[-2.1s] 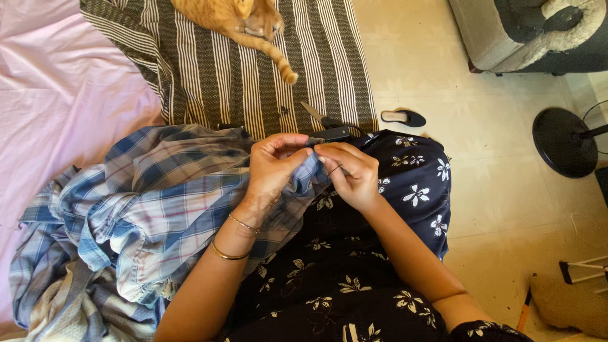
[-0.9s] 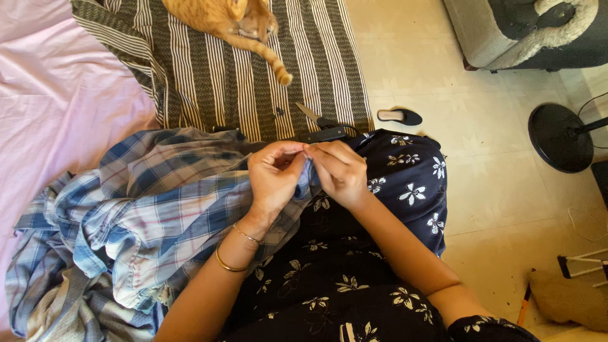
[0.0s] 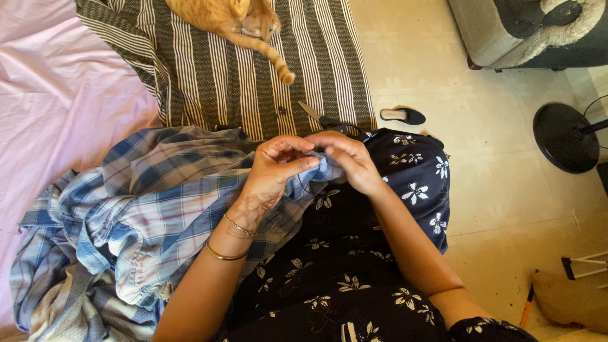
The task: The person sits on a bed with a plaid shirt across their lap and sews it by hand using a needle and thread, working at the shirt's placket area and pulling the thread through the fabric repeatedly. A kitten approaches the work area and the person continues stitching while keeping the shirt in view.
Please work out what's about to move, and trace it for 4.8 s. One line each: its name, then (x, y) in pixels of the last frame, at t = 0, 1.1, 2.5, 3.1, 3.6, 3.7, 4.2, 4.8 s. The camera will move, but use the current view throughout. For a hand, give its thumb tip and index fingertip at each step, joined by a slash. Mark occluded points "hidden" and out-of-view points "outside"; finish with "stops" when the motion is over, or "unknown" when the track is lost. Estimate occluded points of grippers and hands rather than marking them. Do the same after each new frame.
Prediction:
sewing needle with dark thread: hidden (395, 125) (324, 155) (324, 156) (324, 158) (324, 159) (324, 158) hidden
left hand: (314, 160)/(310, 147) (309, 166)/(311, 153) (320, 168)/(323, 155) stops
right hand: (329, 149)/(312, 143) (388, 124)/(387, 123) (331, 151)/(325, 148) (331, 158)/(328, 155) (329, 158)/(327, 156) (329, 158)/(327, 155) (330, 161)/(328, 158) (325, 165)/(318, 158)

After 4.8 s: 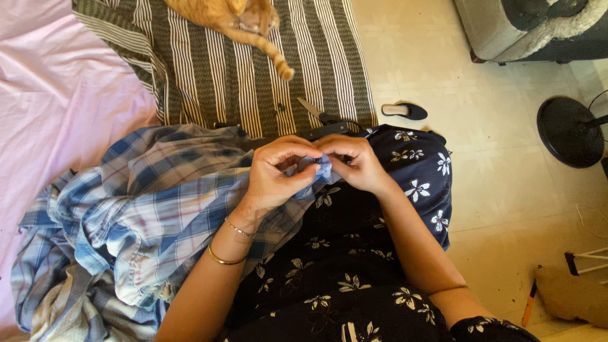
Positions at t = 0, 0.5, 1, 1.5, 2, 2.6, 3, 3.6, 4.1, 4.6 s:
sewing needle with dark thread: hidden hidden (450, 253) (385, 196) (322, 144) (321, 149) (317, 149) (314, 149) stops
left hand: (317, 168)/(319, 155) (312, 160)/(315, 149) (297, 148)/(298, 140) (306, 152)/(310, 140) (309, 155)/(314, 142) (310, 155)/(314, 141) (310, 155)/(315, 143) (310, 151)/(301, 127) (305, 150)/(302, 135) (306, 152)/(304, 142)
right hand: (325, 162)/(318, 155) (327, 164)/(321, 150) (511, 282)/(530, 283) (383, 170)/(385, 161) (332, 151)/(327, 139) (329, 153)/(330, 148) (321, 156)/(323, 154) (321, 153)/(321, 149) (319, 159)/(316, 147) (318, 157)/(316, 151)

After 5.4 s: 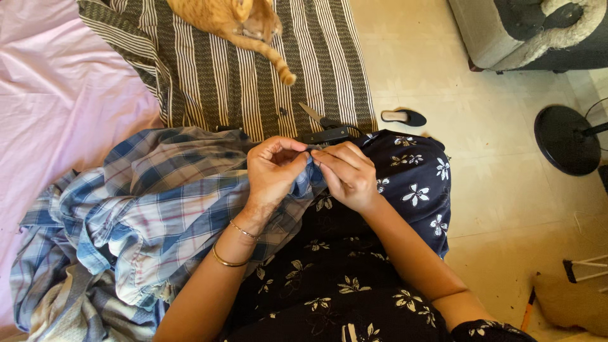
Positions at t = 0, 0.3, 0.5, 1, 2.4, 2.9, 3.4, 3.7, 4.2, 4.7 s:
sewing needle with dark thread: (312, 151) (314, 152) (319, 152) (315, 150) (343, 175) (356, 126) (402, 113) (398, 113) (326, 151) (326, 161)
left hand: (306, 154)/(303, 149) (307, 155)/(304, 150) (307, 153)/(303, 149) (305, 152)/(301, 148) (328, 190)/(326, 184) (326, 196)/(322, 191) (327, 188)/(324, 185) (321, 180)/(322, 177) (326, 179)/(327, 166) (322, 175)/(323, 161)
right hand: (318, 159)/(316, 153) (322, 159)/(319, 152) (321, 159)/(322, 153) (322, 159)/(316, 148) (347, 177)/(344, 174) (372, 115)/(367, 121) (418, 106)/(413, 108) (409, 105)/(406, 107) (334, 150)/(329, 146) (333, 160)/(328, 157)

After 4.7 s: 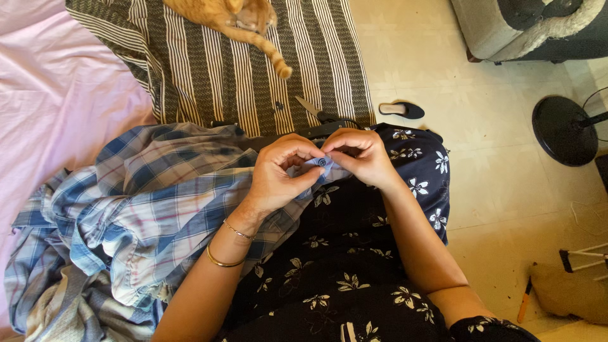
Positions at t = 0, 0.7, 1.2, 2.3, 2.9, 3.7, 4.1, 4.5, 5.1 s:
sewing needle with dark thread: (324, 155) (325, 156) (326, 156) (328, 159) (324, 154) (397, 184) (468, 214) (343, 146) (355, 135)
left hand: (320, 170)/(321, 155) (321, 168)/(324, 157) (322, 168)/(324, 154) (323, 168)/(327, 156) (321, 166)/(324, 154) (307, 152)/(308, 141) (309, 150)/(310, 142) (310, 149)/(312, 139) (345, 141)/(346, 126)
right hand: (331, 155)/(326, 151) (330, 158)/(328, 154) (332, 158)/(329, 155) (330, 161)/(333, 150) (329, 156)/(324, 153) (385, 188)/(392, 186) (528, 237)/(562, 225) (373, 163)/(361, 150) (382, 142)/(373, 141)

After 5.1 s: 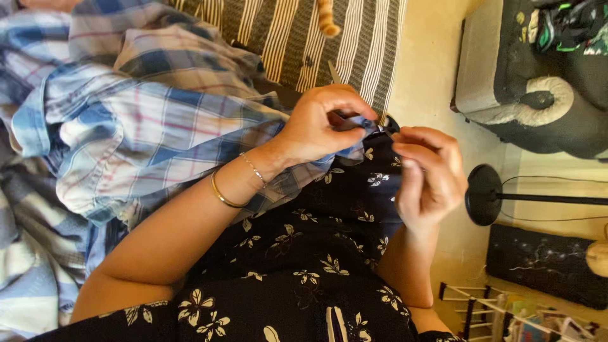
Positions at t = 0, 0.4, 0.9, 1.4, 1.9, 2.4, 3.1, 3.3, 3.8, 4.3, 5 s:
blue plaid shirt: (147, 123) (163, 132) (168, 131) (171, 131) (167, 128) (164, 128) (161, 127) (163, 127) (162, 125) (161, 125) (148, 123)
sewing needle with dark thread: (388, 132) (407, 149) (415, 141) (409, 146) (393, 129) hidden hidden hidden hidden (398, 123) (415, 118)
left hand: (363, 132)/(373, 118) (373, 136)/(385, 118) (388, 138)/(398, 121) (386, 140)/(392, 129) (377, 140)/(382, 132) (376, 142)/(384, 128) (382, 155)/(385, 129) (377, 150)/(380, 133) (374, 161)/(380, 152) (377, 159)/(382, 151) (378, 167)/(384, 157)
right hand: (409, 149)/(403, 145) (437, 158)/(447, 150) (436, 146)/(445, 142) (429, 150)/(435, 148) (406, 147)/(407, 146) (379, 137)/(388, 127) (407, 162)/(437, 123) (408, 153)/(434, 119) (392, 129)/(379, 122) (406, 128)/(379, 121) (437, 105)/(435, 99)

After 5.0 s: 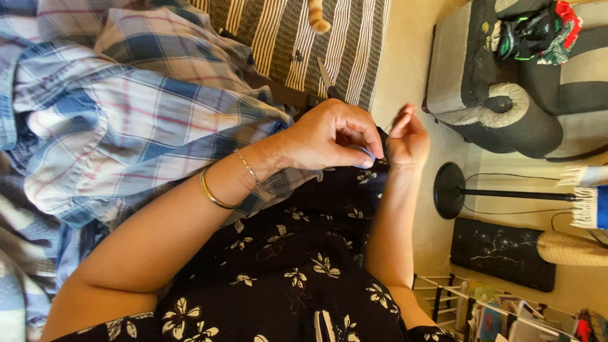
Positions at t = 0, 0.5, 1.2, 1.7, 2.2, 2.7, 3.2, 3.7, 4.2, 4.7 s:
blue plaid shirt: (128, 114) (123, 108) (139, 110) (161, 115) (158, 116) (161, 125) (187, 117) (190, 117) (190, 119) (166, 125)
sewing needle with dark thread: (395, 118) (404, 129) (397, 133) (399, 131) (398, 132) hidden hidden hidden hidden hidden
left hand: (368, 165)/(375, 155) (362, 178)/(369, 173) (361, 160)/(364, 158) (370, 155)/(373, 153) (369, 156)/(374, 154) (384, 150)/(385, 149) (404, 131)/(415, 128) (407, 128)/(417, 128) (408, 127)/(419, 128) (380, 123)/(390, 119)
right hand: (416, 106)/(414, 100) (430, 113)/(429, 109) (417, 117)/(412, 112) (417, 116)/(412, 111) (417, 117)/(411, 112) (416, 113)/(408, 106) (426, 102)/(414, 88) (427, 102)/(417, 88) (429, 101)/(417, 87) (429, 97)/(429, 85)

